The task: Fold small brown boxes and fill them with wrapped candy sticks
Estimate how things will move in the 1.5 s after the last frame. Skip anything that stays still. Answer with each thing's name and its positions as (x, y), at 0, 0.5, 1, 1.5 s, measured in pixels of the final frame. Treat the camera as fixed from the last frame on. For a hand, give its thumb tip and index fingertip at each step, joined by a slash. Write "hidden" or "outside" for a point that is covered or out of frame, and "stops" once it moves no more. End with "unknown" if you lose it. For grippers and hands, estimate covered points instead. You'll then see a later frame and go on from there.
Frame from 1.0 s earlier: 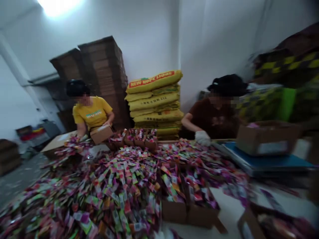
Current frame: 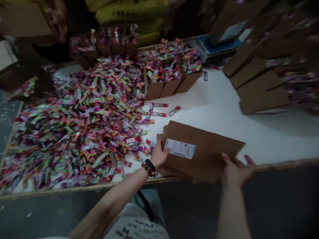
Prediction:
small brown cardboard box: (199, 151) (72, 198) (52, 205) (66, 188)
left hand: (168, 148)/(165, 140) (40, 192)/(49, 188) (34, 204)/(41, 192) (48, 182)/(52, 178)
right hand: (219, 152)/(237, 152) (91, 188)/(98, 183) (51, 224)/(70, 188) (60, 197)/(65, 175)

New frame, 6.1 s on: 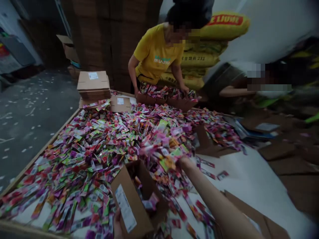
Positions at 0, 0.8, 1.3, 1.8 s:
handful of wrapped candy sticks: hidden (154, 133) (153, 130) (149, 172)

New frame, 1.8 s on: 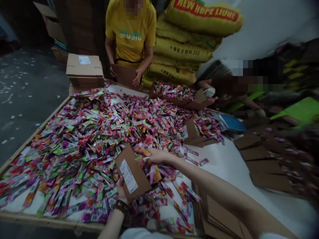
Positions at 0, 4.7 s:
small brown cardboard box: (136, 171) (128, 203)
left hand: (123, 176)/(130, 172) (108, 199)/(115, 200)
right hand: (145, 165)/(142, 158) (174, 203)/(164, 192)

